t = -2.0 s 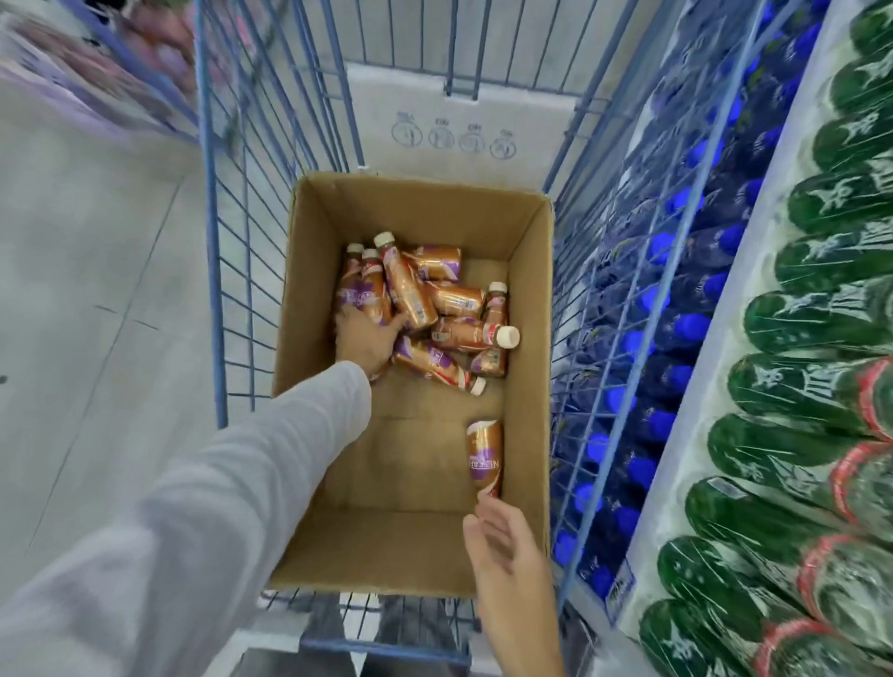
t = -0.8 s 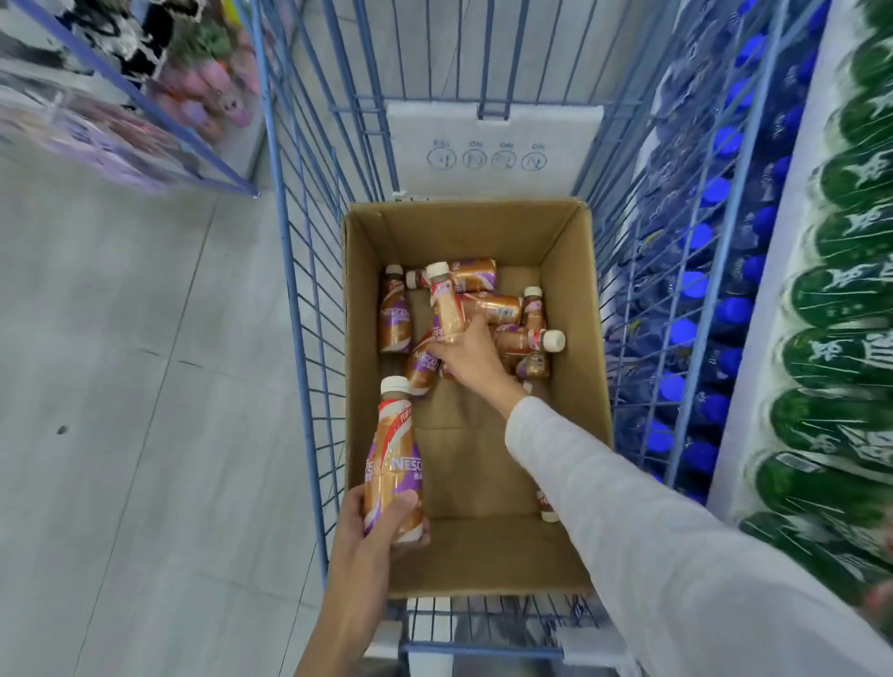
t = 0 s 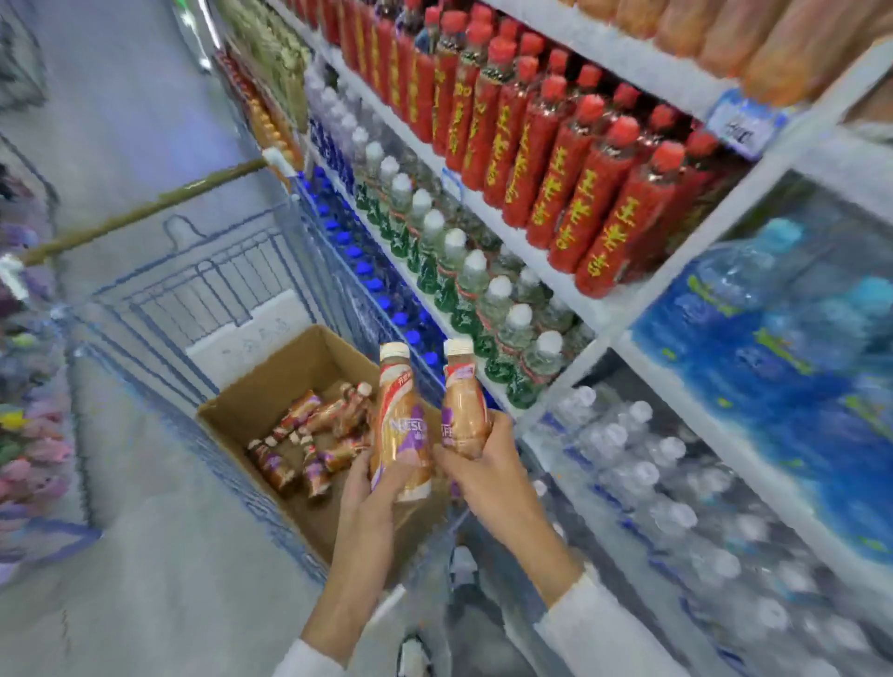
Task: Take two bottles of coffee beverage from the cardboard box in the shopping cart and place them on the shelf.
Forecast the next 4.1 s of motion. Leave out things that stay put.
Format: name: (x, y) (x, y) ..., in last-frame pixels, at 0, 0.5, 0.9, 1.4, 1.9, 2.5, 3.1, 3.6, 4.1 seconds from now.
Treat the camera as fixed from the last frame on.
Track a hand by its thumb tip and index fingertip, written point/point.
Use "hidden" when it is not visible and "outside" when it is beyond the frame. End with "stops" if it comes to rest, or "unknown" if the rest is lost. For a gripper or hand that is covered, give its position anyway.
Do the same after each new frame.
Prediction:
Nescafe coffee bottle with purple label: (400, 422) (817, 524) outside outside outside outside outside outside outside
Nescafe coffee bottle with purple label: (463, 405) outside outside outside outside outside outside outside outside
left hand: (422, 464)/(409, 438) outside/(853, 575) outside outside outside outside outside outside outside
right hand: (434, 446)/(470, 424) outside outside unknown

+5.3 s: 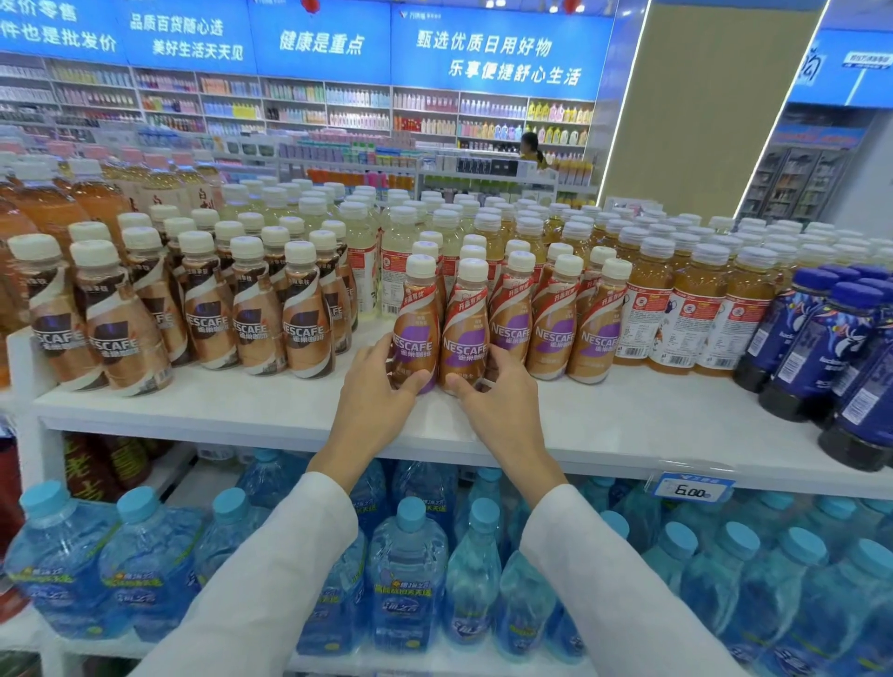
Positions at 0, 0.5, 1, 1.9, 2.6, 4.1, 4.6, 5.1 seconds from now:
left hand: (427, 370)/(400, 334) (401, 433)/(376, 398) outside outside outside outside outside outside
right hand: (448, 372)/(477, 343) (463, 436)/(470, 399) outside outside outside outside outside outside

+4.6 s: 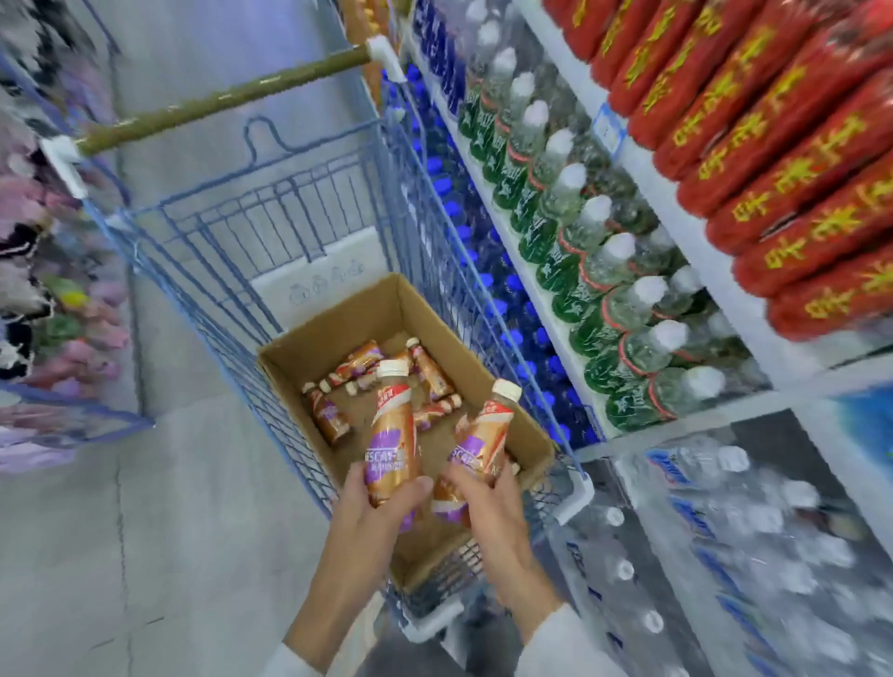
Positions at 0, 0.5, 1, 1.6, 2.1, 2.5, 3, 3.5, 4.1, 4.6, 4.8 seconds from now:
Nescafe coffee bottle with purple label: (392, 440) (732, 585) outside hidden hidden hidden hidden hidden hidden hidden hidden
Nescafe coffee bottle with purple label: (477, 449) outside outside hidden hidden hidden hidden hidden hidden hidden hidden
left hand: (434, 480)/(401, 463) outside/(754, 640) outside unknown
right hand: (445, 466)/(468, 440) outside outside unknown

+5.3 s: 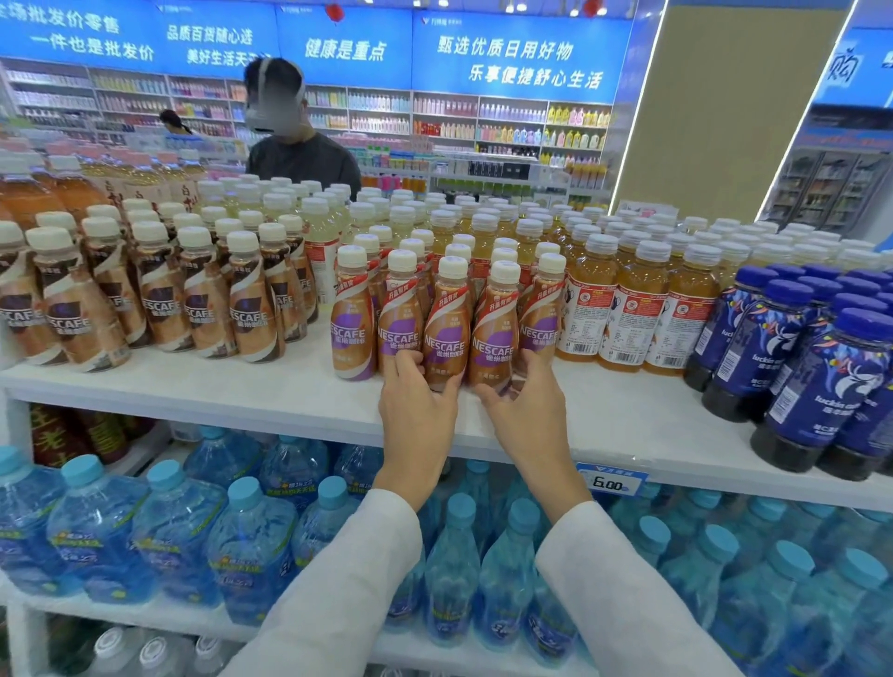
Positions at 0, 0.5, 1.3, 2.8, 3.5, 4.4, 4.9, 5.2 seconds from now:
left hand: (461, 370)/(426, 357) (356, 517)/(338, 492) outside outside outside outside outside outside
right hand: (477, 381)/(506, 352) (417, 502)/(420, 466) outside outside outside outside outside outside

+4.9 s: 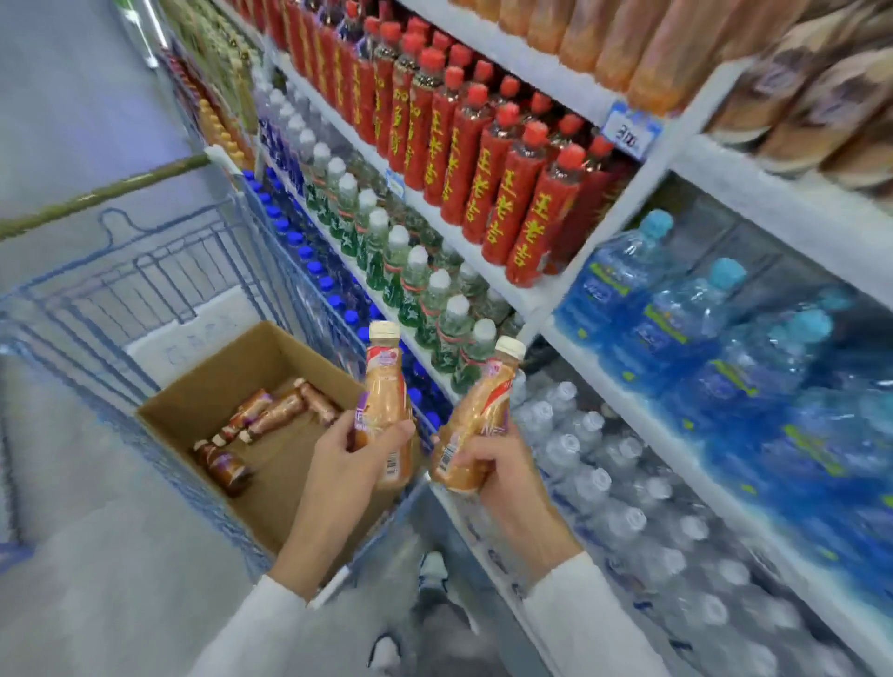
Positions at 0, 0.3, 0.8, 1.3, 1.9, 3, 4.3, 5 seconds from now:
Nescafe coffee bottle with purple label: (384, 405) (593, 427) outside outside outside outside outside outside
Nescafe coffee bottle with purple label: (479, 416) (707, 492) outside outside outside outside outside outside
left hand: (409, 423)/(399, 414) (642, 473)/(614, 444) outside outside outside outside outside outside
right hand: (453, 462)/(453, 418) (680, 538)/(667, 468) outside outside outside outside outside outside

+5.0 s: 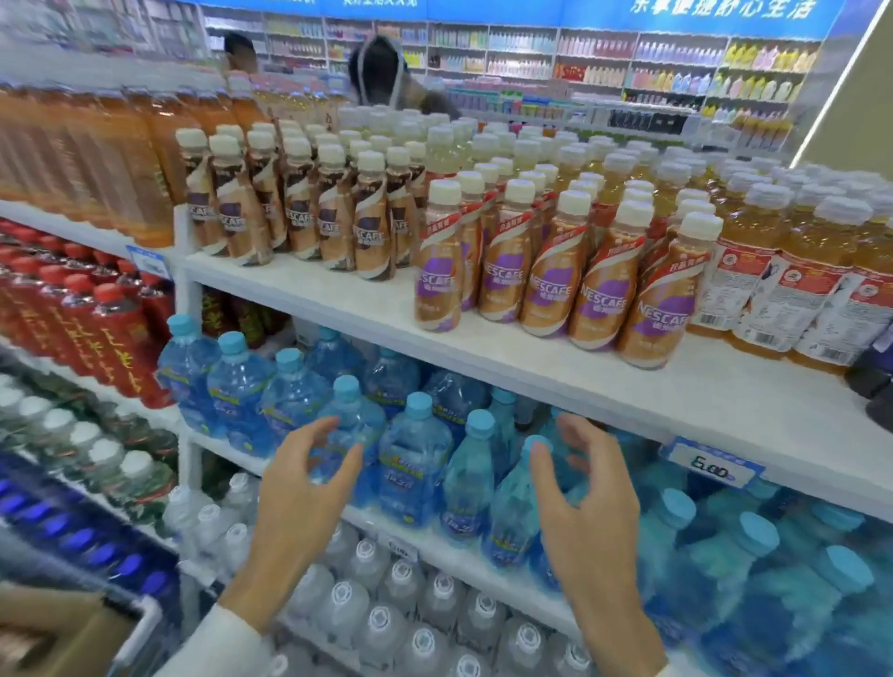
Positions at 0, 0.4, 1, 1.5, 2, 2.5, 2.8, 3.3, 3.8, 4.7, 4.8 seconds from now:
Nescafe coffee bottle with purple label: hidden (4, 643) (4, 643) (4, 643) (4, 643) (4, 643) (3, 644) (43, 651) outside outside (49, 589)
left hand: (357, 449)/(343, 422) (90, 647)/(91, 626) outside outside outside outside outside outside outside outside outside
right hand: (537, 446)/(556, 416) (291, 560)/(300, 525) outside outside outside outside outside outside/(15, 641) outside outside outside

